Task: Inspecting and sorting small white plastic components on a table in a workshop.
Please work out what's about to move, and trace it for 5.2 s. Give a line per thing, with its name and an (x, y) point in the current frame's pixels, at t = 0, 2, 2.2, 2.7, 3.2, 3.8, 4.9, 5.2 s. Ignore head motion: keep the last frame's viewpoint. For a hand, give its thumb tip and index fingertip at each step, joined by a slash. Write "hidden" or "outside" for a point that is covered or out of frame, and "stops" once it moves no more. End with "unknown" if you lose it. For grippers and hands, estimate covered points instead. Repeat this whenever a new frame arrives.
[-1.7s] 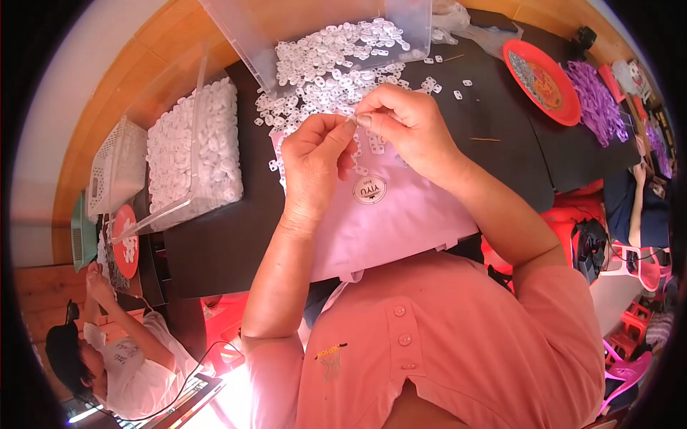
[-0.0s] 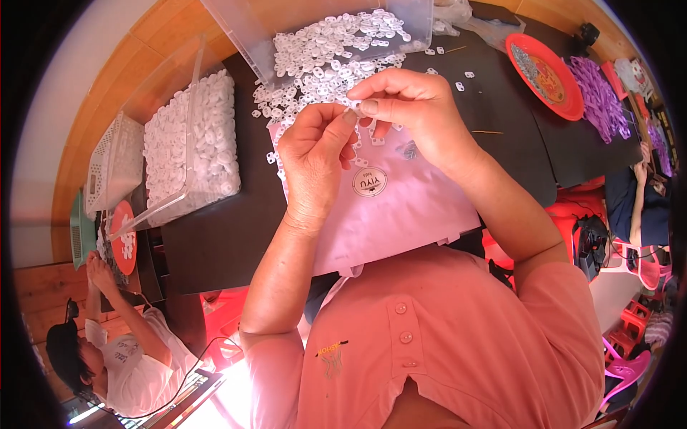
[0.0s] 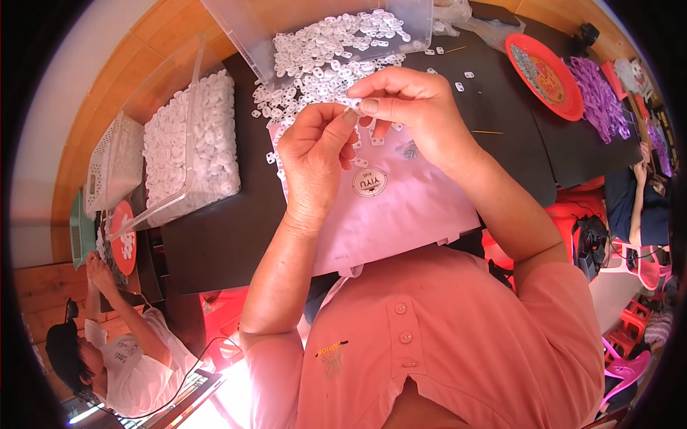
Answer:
small white plastic clip: (353, 104) hidden hidden hidden (403, 132) (385, 142) hidden hidden
left hand: (348, 114)/(351, 119) (369, 122)/(366, 122) (372, 126)/(369, 126) (375, 129)/(373, 130) (404, 152)/(397, 125) (402, 156)/(384, 140) (436, 96)/(434, 89) (449, 93)/(444, 82)
right hand: (365, 104)/(357, 96) (437, 120)/(443, 111) (444, 123)/(444, 114) (448, 130)/(441, 122) (406, 129)/(419, 138) (392, 135)/(400, 148) (471, 43)/(473, 53) (478, 46)/(479, 54)

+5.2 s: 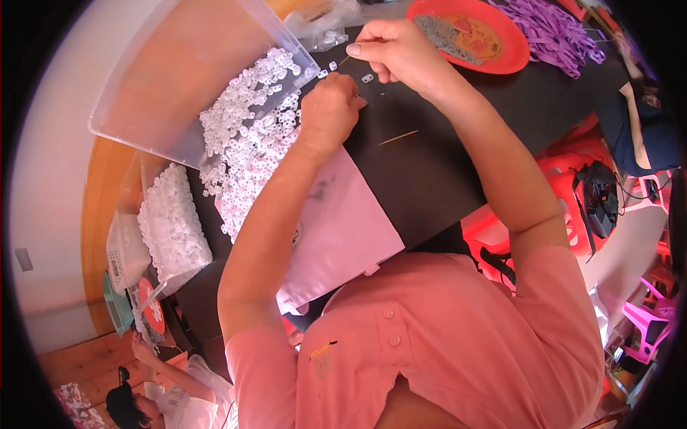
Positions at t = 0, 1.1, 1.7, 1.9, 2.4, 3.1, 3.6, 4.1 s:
flat white plastic piece with holes: hidden (250, 170) (266, 169) (263, 170) (263, 170) (278, 176) (278, 178) (254, 172)
left hand: (361, 104)/(351, 95) (242, 175)/(249, 164) (258, 174)/(264, 164) (257, 175)/(263, 163) (255, 178)/(263, 167) (269, 180)/(276, 172) (275, 183)/(278, 176) (250, 179)/(253, 172)
right hand: (349, 49)/(360, 55) (255, 174)/(254, 169) (337, 169)/(329, 180) (328, 162)/(319, 169) (354, 162)/(349, 166) (350, 174)/(349, 171) (316, 181)/(315, 175) (266, 223)/(264, 222)

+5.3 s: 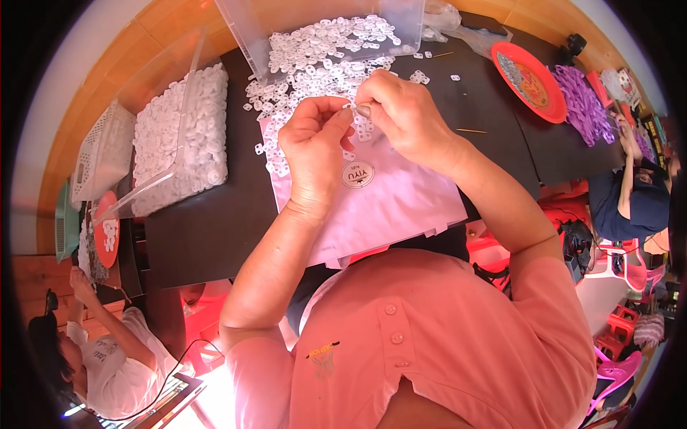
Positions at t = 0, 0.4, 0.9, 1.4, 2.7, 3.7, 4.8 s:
flat white plastic piece with holes: (351, 106) (349, 105) (346, 113) (355, 103) (287, 94) (308, 94) (348, 102)
white plastic cap piece: hidden hidden hidden hidden (321, 70) hidden (353, 99)
left hand: (346, 111)/(347, 106) (343, 109)/(344, 107) (346, 114)/(345, 109) (351, 107)/(351, 108) (281, 92)/(288, 94) (295, 95)/(302, 94) (344, 106)/(346, 108)
right hand: (367, 107)/(367, 100) (363, 110)/(366, 106) (356, 111)/(358, 113) (367, 103)/(369, 107) (325, 75)/(327, 66) (325, 133)/(319, 127) (357, 95)/(345, 90)

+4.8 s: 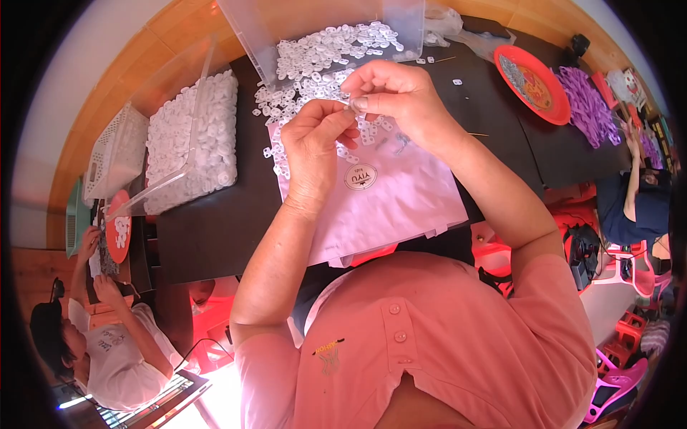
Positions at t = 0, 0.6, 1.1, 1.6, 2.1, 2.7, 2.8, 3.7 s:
flat white plastic piece with holes: (351, 107) (356, 111) (358, 121) (359, 119) (355, 120) (367, 130) (369, 132) (359, 127)
white plastic cap piece: (355, 104) (359, 101) (359, 112) (360, 111) (356, 113) (365, 123) (368, 125) (359, 124)
left hand: (347, 111)/(349, 113) (352, 111)/(352, 97) (371, 128)/(360, 102) (371, 127)/(362, 100) (367, 127)/(359, 103) (381, 141)/(369, 119) (383, 145)/(372, 118) (376, 134)/(364, 122)
right hand: (359, 101)/(348, 96) (367, 96)/(368, 107) (364, 107)/(370, 117) (367, 108)/(371, 119) (366, 107)/(368, 120) (373, 114)/(374, 129) stops

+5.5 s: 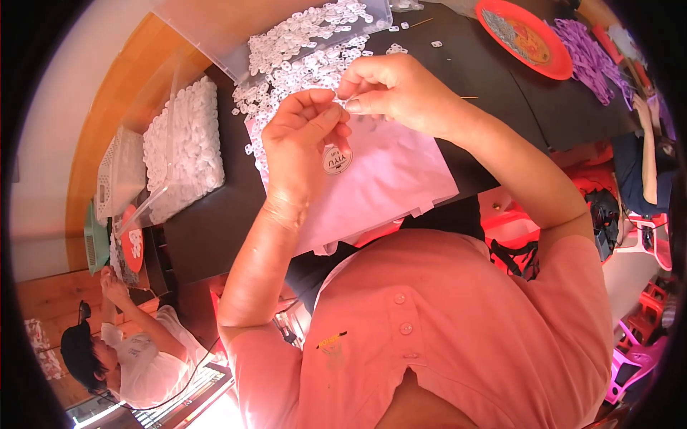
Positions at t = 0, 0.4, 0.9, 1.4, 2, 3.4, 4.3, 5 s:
flat white plastic piece with holes: (340, 103) (325, 85) hidden hidden hidden hidden hidden hidden
white plastic cap piece: (341, 102) (326, 84) hidden hidden hidden hidden hidden hidden
flat white plastic piece with holes: hidden hidden hidden (338, 89) (330, 94) (337, 99) (332, 108) hidden
left hand: (334, 107)/(331, 97) (313, 83)/(311, 74) (346, 116)/(342, 107) (333, 92)/(336, 96) (322, 97)/(328, 97) (329, 102)/(332, 104) (330, 110)/(331, 112) (305, 95)/(311, 98)
right hand: (349, 101)/(350, 104) (333, 88)/(332, 86) (353, 72)/(354, 72) (348, 89)/(352, 90) (344, 89)/(344, 88) unknown

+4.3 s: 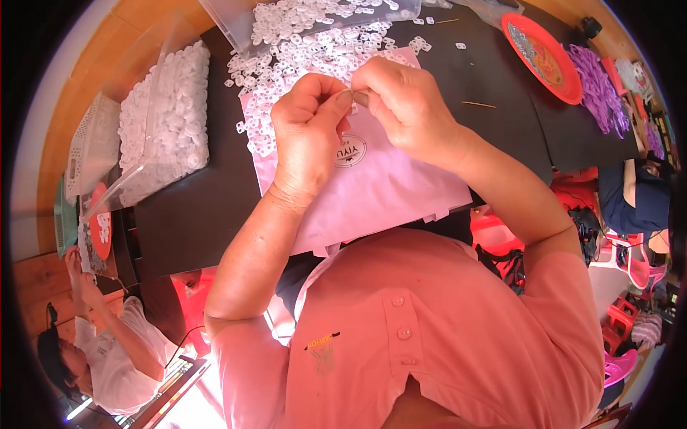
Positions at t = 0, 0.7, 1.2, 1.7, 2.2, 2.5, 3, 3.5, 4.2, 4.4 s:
flat white plastic piece with holes: (351, 93) hidden hidden hidden hidden (267, 61) (295, 62) (325, 64) stops
white plastic cap piece: hidden hidden hidden hidden hidden (303, 91) (289, 114) (335, 53) (331, 60) (331, 62)
left hand: (347, 95)/(348, 98) (323, 73)/(329, 78) (303, 59)/(310, 61) (263, 54)/(272, 55) (269, 60)/(276, 60) (254, 61)/(261, 57) (273, 61)/(287, 59) (308, 66)/(313, 65) (317, 71)/(318, 72) (326, 75)/(324, 67)
right hand: (367, 99)/(364, 91) (349, 297)/(307, 303) outside (353, 38)/(350, 34) (339, 36)/(336, 34) (309, 95)/(300, 84) (295, 116)/(292, 112) (341, 51)/(331, 47) (338, 60)/(329, 55) (340, 60)/(335, 59)

